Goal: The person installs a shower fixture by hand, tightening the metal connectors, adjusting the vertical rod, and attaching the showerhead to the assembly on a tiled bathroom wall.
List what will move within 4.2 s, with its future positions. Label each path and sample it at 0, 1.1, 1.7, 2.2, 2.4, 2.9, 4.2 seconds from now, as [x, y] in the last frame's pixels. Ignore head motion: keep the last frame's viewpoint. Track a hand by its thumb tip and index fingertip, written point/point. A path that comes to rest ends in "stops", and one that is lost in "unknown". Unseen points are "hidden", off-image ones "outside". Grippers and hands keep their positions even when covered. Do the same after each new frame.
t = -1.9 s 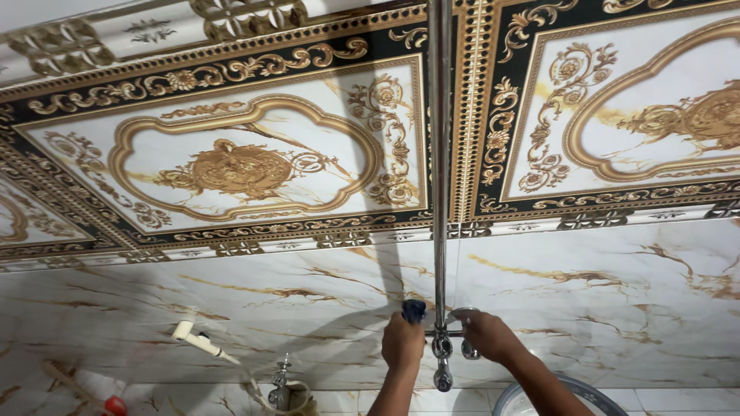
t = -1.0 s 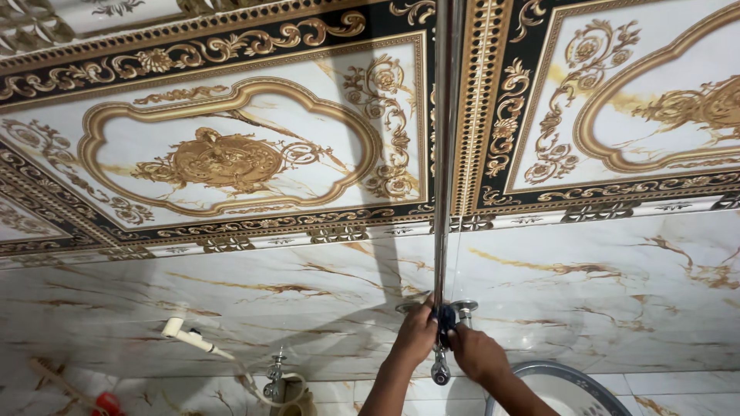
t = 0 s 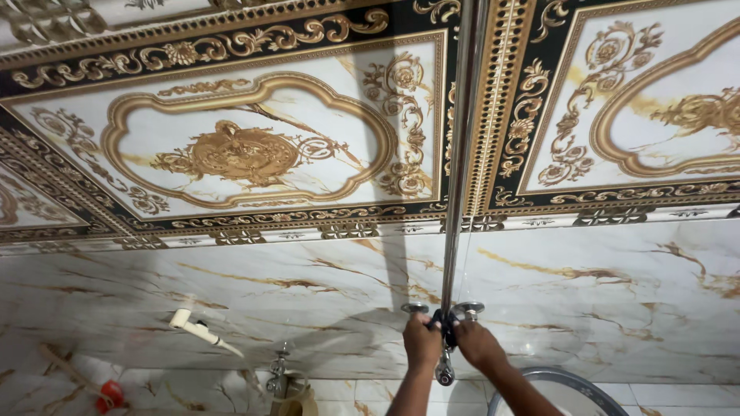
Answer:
right hand: [455, 328]/[459, 328] [457, 327]/[461, 337] [463, 322]/[465, 319] [455, 317]/[455, 310] [455, 317]/[455, 308] [456, 317]/[453, 312] [458, 310]/[462, 326]

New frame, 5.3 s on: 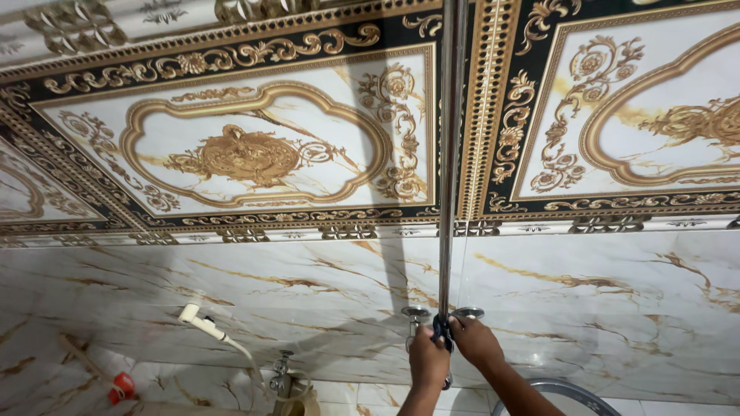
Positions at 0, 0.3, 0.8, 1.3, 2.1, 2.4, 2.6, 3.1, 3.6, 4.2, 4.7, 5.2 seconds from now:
left hand: [438, 337]/[431, 332] [436, 327]/[429, 325] [434, 338]/[428, 323] [432, 332]/[426, 321] [439, 331]/[432, 328] [442, 329]/[438, 333] [434, 325]/[424, 323] [438, 330]/[431, 325] [429, 326]/[424, 321] [434, 332]/[426, 318] [432, 326]/[434, 311] [431, 326]/[431, 317]
right hand: [452, 321]/[454, 326] [455, 329]/[459, 344] [460, 337]/[470, 342] [456, 325]/[460, 335] [455, 325]/[460, 332] [455, 325]/[457, 336] [457, 332]/[460, 346] [461, 324]/[464, 338] [459, 339]/[460, 350] [452, 320]/[457, 335] [455, 326]/[458, 343] [456, 328]/[457, 341]

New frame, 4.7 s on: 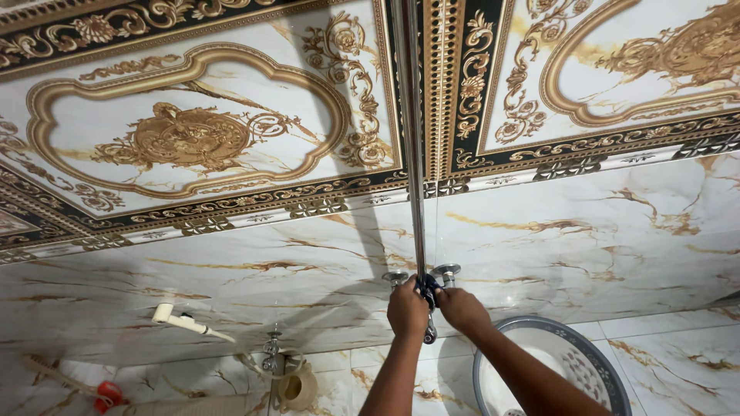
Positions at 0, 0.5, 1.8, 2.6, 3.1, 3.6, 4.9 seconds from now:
dark blue cloth: [427, 288] [426, 288] [424, 289] [428, 285] [427, 284] [429, 281] [439, 210]
left hand: [416, 291]/[417, 277] [415, 291]/[414, 282] [419, 307]/[422, 302] [430, 291]/[413, 274] [427, 287]/[412, 271] [434, 286]/[418, 260] [443, 212]/[422, 191]
right hand: [439, 287]/[442, 302] [439, 289]/[441, 300] [444, 272]/[445, 281] [439, 317]/[438, 286] [436, 326]/[428, 289] stops

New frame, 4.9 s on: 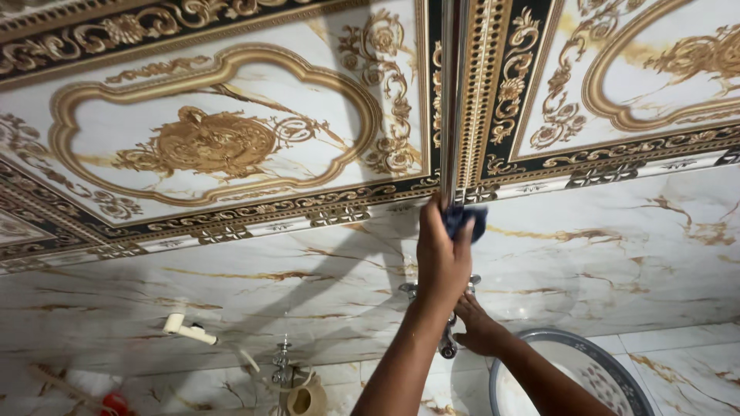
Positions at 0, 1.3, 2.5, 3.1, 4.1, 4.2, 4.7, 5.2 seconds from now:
dark blue cloth: [465, 222] [440, 317] [461, 311] [455, 303] [444, 309] [443, 309] [447, 309] [462, 308]
left hand: [469, 223]/[446, 202] [436, 327]/[435, 310] [451, 315]/[440, 302] [448, 315]/[443, 307] [431, 312]/[430, 305] [430, 311]/[430, 305] [433, 311]/[432, 305] [447, 313]/[448, 308]
right hand: [457, 340]/[443, 299] [462, 341]/[451, 299] [471, 331]/[463, 296] [475, 319]/[468, 295] [452, 312]/[456, 307] [451, 311]/[455, 306] [455, 306]/[460, 298] [465, 306]/[470, 303]

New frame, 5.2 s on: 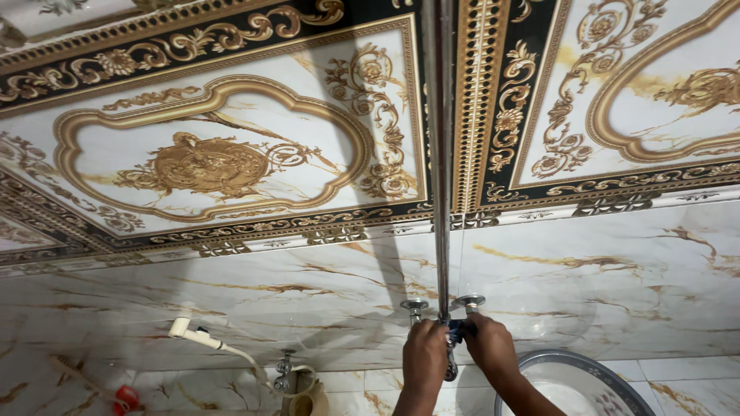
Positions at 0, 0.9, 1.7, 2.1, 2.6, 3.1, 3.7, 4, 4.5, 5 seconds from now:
dark blue cloth: [459, 330] [437, 367] [467, 350] [455, 352] [473, 339] [459, 333] [431, 326] [413, 313] [417, 319] [418, 312]
left hand: [443, 335]/[444, 330] [415, 371]/[416, 367] [459, 369]/[457, 364] [456, 380]/[443, 356] [469, 378]/[452, 374] [448, 333]/[448, 321] [431, 349]/[435, 339] [413, 334]/[412, 326] [422, 342]/[423, 333] [422, 322]/[426, 318]
right hand: [463, 328]/[468, 325] [461, 371]/[469, 371] [502, 327]/[497, 319] [475, 336]/[472, 333] [510, 310]/[505, 310] [458, 346]/[454, 331] [425, 350]/[433, 331] [438, 350]/[441, 329] [444, 373]/[455, 326] [444, 372]/[452, 322]

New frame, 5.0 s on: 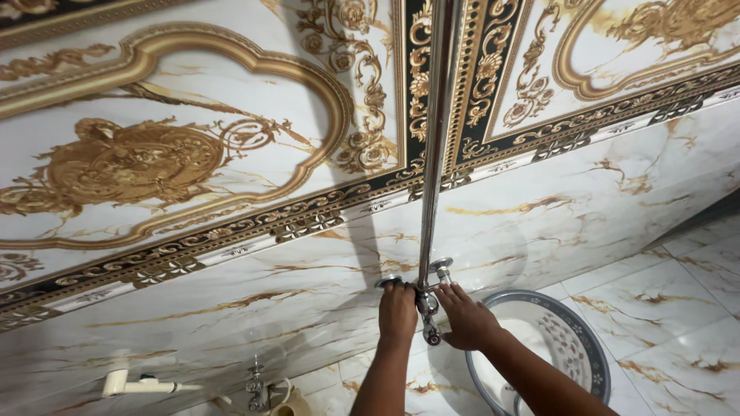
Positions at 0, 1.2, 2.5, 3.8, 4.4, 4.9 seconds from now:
dark blue cloth: [404, 287] [409, 303] [438, 326] [446, 275] [440, 270] [449, 282]
left hand: [410, 295]/[413, 290] [408, 308]/[402, 299] [441, 332]/[440, 322] [462, 330]/[443, 297] [445, 292]/[436, 290] [466, 325]/[456, 320]
right hand: [444, 336]/[439, 287] [446, 333]/[437, 284] [470, 336]/[444, 296] [454, 287]/[447, 273] [449, 277]/[439, 269] [458, 283]/[447, 280]

